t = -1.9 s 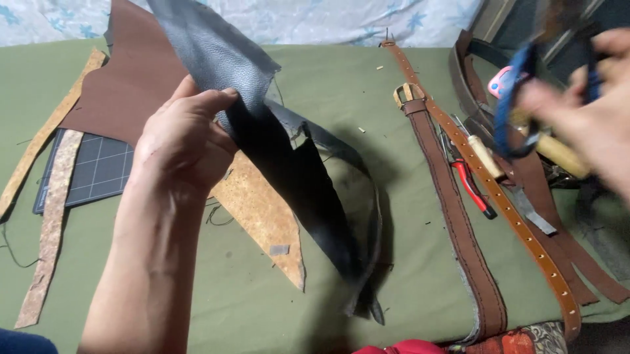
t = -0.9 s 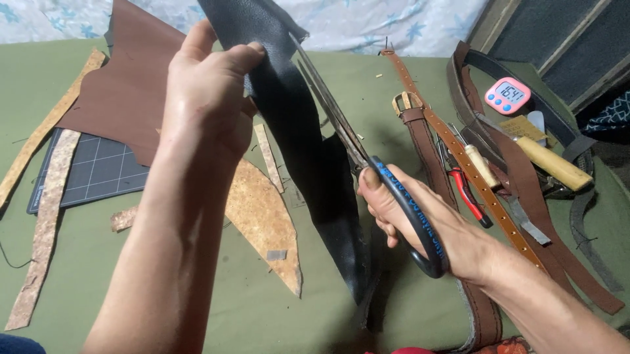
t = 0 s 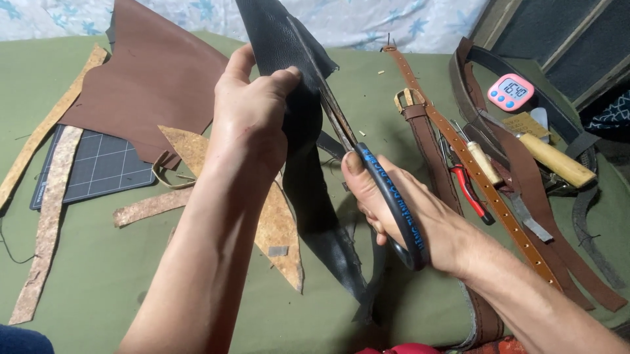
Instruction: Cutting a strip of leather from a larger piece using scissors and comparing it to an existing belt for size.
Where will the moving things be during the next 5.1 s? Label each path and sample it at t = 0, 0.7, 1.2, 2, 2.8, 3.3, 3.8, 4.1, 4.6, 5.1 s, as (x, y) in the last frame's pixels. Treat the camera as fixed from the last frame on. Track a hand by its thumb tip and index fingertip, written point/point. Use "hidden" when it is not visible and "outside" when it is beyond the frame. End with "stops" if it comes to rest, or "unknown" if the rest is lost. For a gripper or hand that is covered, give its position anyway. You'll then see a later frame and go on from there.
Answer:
large scissors with black and blue handles: (354, 152) (359, 152) (359, 165) (358, 171) (354, 160) (354, 156) (354, 158) (352, 161) (358, 150) (357, 153)
large black leather piece: (305, 148) (321, 154) (314, 160) (318, 170) (317, 170) (319, 166) (319, 173) (311, 173) (317, 177) (316, 177)
left hand: (293, 70)/(278, 42) (305, 101)/(292, 67) (300, 107)/(299, 74) (314, 113)/(277, 87) (322, 100)/(266, 97) (314, 105)/(276, 86) (316, 111)/(306, 93) (308, 83)/(307, 88) (323, 91)/(308, 104) (320, 97)/(310, 104)
right hand: (343, 157)/(367, 198) (359, 159)/(374, 206) (359, 170)/(359, 220) (358, 174)/(355, 232) (353, 160)/(358, 217) (352, 158)/(353, 210) (350, 162)/(355, 215) (349, 164)/(356, 218) (357, 150)/(356, 209) (353, 157)/(362, 209)

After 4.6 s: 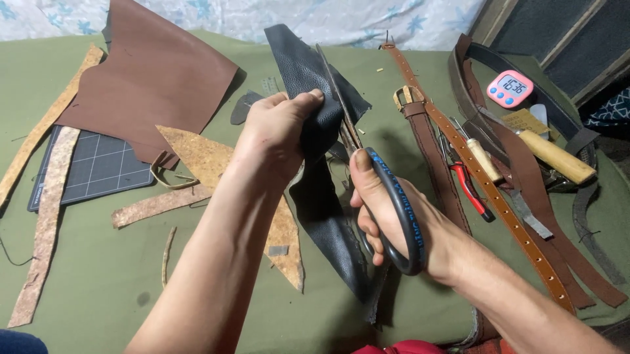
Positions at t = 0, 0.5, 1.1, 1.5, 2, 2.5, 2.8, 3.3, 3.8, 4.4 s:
large scissors with black and blue handles: (357, 149) (357, 153) (355, 149) (355, 151) (357, 151) (354, 146) (358, 136) (357, 135) (351, 145) (400, 139)
left hand: (322, 90)/(307, 103) (318, 96)/(309, 104) (315, 88)/(309, 96) (319, 89)/(311, 97) (312, 79)/(311, 88) (314, 84)/(315, 94) (326, 93)/(330, 104) (326, 80)/(322, 83) (318, 98)/(343, 90) (257, 82)/(264, 83)
right hand: (356, 150)/(357, 209) (353, 156)/(362, 209) (354, 153)/(355, 207) (352, 156)/(357, 209) (357, 155)/(354, 207) (350, 149)/(356, 206) (362, 135)/(352, 191) (361, 137)/(346, 195) (346, 144)/(351, 205) (382, 143)/(392, 182)

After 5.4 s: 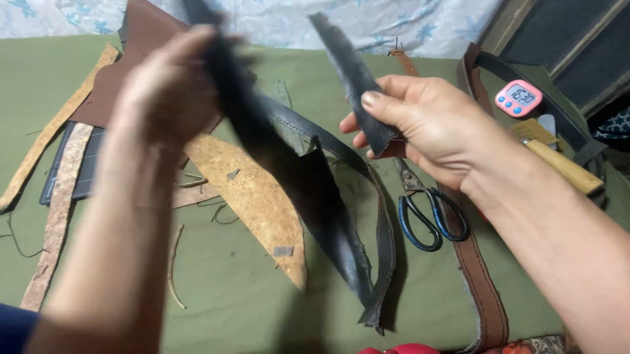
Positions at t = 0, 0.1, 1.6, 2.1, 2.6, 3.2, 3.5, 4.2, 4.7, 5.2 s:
large scissors with black and blue handles: (413, 185) (413, 185) (424, 184) (422, 155) (398, 175) (397, 177) (394, 176) (395, 177) (405, 176) (412, 181)
large black leather piece: (290, 177) (289, 177) (322, 209) stops
small black leather offcut: (356, 84) (376, 83) (414, 61) (384, 56) (362, 53) (377, 67) (373, 72) (373, 73) (377, 72) (270, 68)
left hand: (212, 32)/(230, 35) (158, 59)/(97, 51) (328, 85)/(313, 81) (315, 80)/(300, 77) (304, 79)/(297, 75) (321, 88)/(310, 87) (321, 89)/(310, 88) (325, 98)/(306, 92) (328, 96)/(308, 90) (263, 96)/(233, 82)
right hand: (364, 100)/(357, 106) (376, 92)/(368, 98) (421, 207)/(433, 210) (429, 172)/(410, 219) (408, 183)/(392, 234) (406, 174)/(395, 236) (413, 172)/(391, 232) (406, 177)/(392, 235) (410, 175)/(404, 235) (421, 186)/(409, 241)

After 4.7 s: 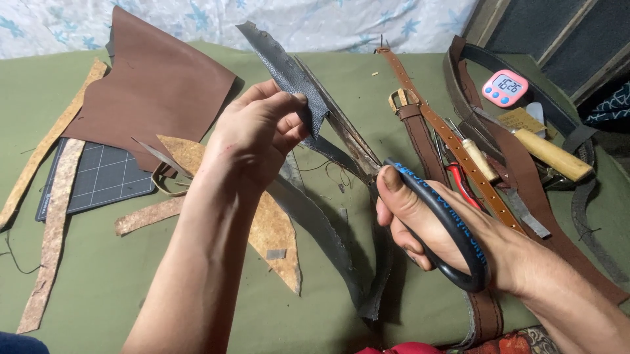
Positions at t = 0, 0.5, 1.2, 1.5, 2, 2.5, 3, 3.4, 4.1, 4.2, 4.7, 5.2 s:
large scissors with black and blue handles: (376, 173) (385, 177) (380, 181) (381, 180) (394, 163) (418, 168) (418, 207) stops
large black leather piece: (302, 210) (302, 210) (300, 210) (284, 200) (272, 190) (285, 195) (318, 163) (324, 164) (331, 173) (330, 173) (334, 174) (323, 182)
small black leather offcut: (287, 77) (223, 76) (126, 195) stops
left hand: (304, 98)/(284, 93) (242, 101)/(214, 89) (218, 167)/(182, 184) (193, 168)/(178, 155) (187, 130)/(155, 85) (174, 120)/(157, 92) (283, 42)/(277, 93) (313, 73)/(304, 99) (277, 80)/(242, 72) (259, 67)/(260, 51) (234, 55)/(244, 55) (283, 102)/(287, 76)
right hand: (383, 171)/(385, 230) (397, 182)/(391, 237) (395, 184)/(388, 234) (398, 181)/(391, 231) (412, 162)/(394, 217) (401, 178)/(433, 201) (353, 156)/(360, 114) (331, 148)/(332, 166) (342, 178)/(338, 146) (345, 180)/(343, 157) (354, 182)/(358, 176) (367, 162)/(359, 152)

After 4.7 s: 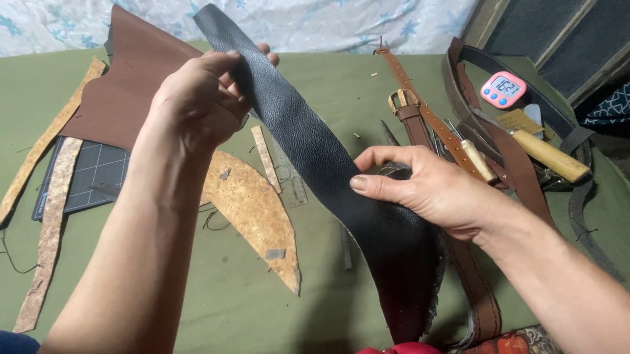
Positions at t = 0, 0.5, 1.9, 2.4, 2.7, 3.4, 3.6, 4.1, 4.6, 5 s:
large scissors with black and blue handles: (398, 162) (398, 162) (398, 162) (398, 162) (398, 162) (425, 179) (424, 177) (297, 230) (291, 257) (319, 230)
large black leather piece: (335, 177) (325, 186) (313, 163) (317, 161) (319, 162) (322, 156) (318, 157) (314, 158) (312, 159) (308, 166)
left hand: (235, 58)/(244, 58) (284, 105)/(288, 79) (258, 182)/(261, 188) (293, 170)/(294, 176) (295, 177)/(295, 184) (299, 174)/(302, 173) (287, 173)/(286, 174) (221, 200)/(224, 202) (223, 195)/(220, 199) (236, 178)/(231, 179)
right hand: (354, 185)/(358, 179) (368, 165)/(359, 155) (384, 166)/(390, 166) (377, 193)/(393, 189) (417, 205)/(433, 189) (441, 201)/(464, 214) (447, 224)/(453, 221) (299, 275)/(319, 283) (296, 257)/(317, 308) (328, 237)/(335, 286)

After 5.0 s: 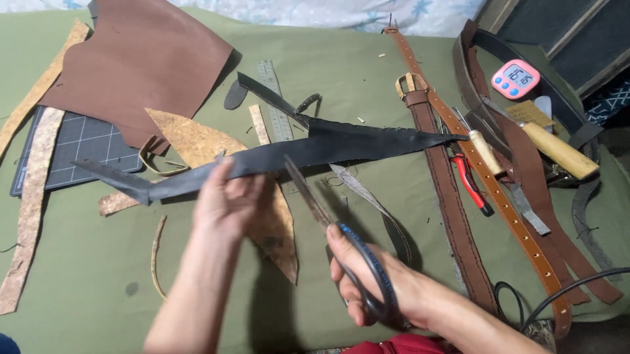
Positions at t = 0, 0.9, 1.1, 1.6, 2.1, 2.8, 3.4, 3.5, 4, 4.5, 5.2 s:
large scissors with black and blue handles: (330, 224) (445, 64) (443, 31) (426, 6) (458, 90) (373, 180) (376, 172) stops
large black leather piece: (310, 150) (292, 45) (330, 60) (346, 53) (307, 40) (324, 61) (319, 56) (319, 56) (321, 56) (317, 55) (310, 56)
left hand: (233, 160)/(228, 161) (285, 63)/(295, 52) (319, 132)/(323, 134) (290, 59)/(304, 52) (275, 61)/(274, 52) (298, 74)/(289, 29) (304, 80)/(291, 21) (304, 80)/(291, 18) (294, 74)/(282, 19) (295, 73)/(284, 19) (292, 80)/(280, 14)
right hand: (333, 229)/(338, 280) (370, 68)/(375, 89) (359, 58)/(395, 40) (369, 20)/outside (408, 131)/(400, 139) (368, 162)/(352, 218) (382, 146)/(356, 217) (381, 146)/(357, 216) (372, 155)/(366, 223) (377, 150)/(354, 219) (367, 162)/(369, 229)

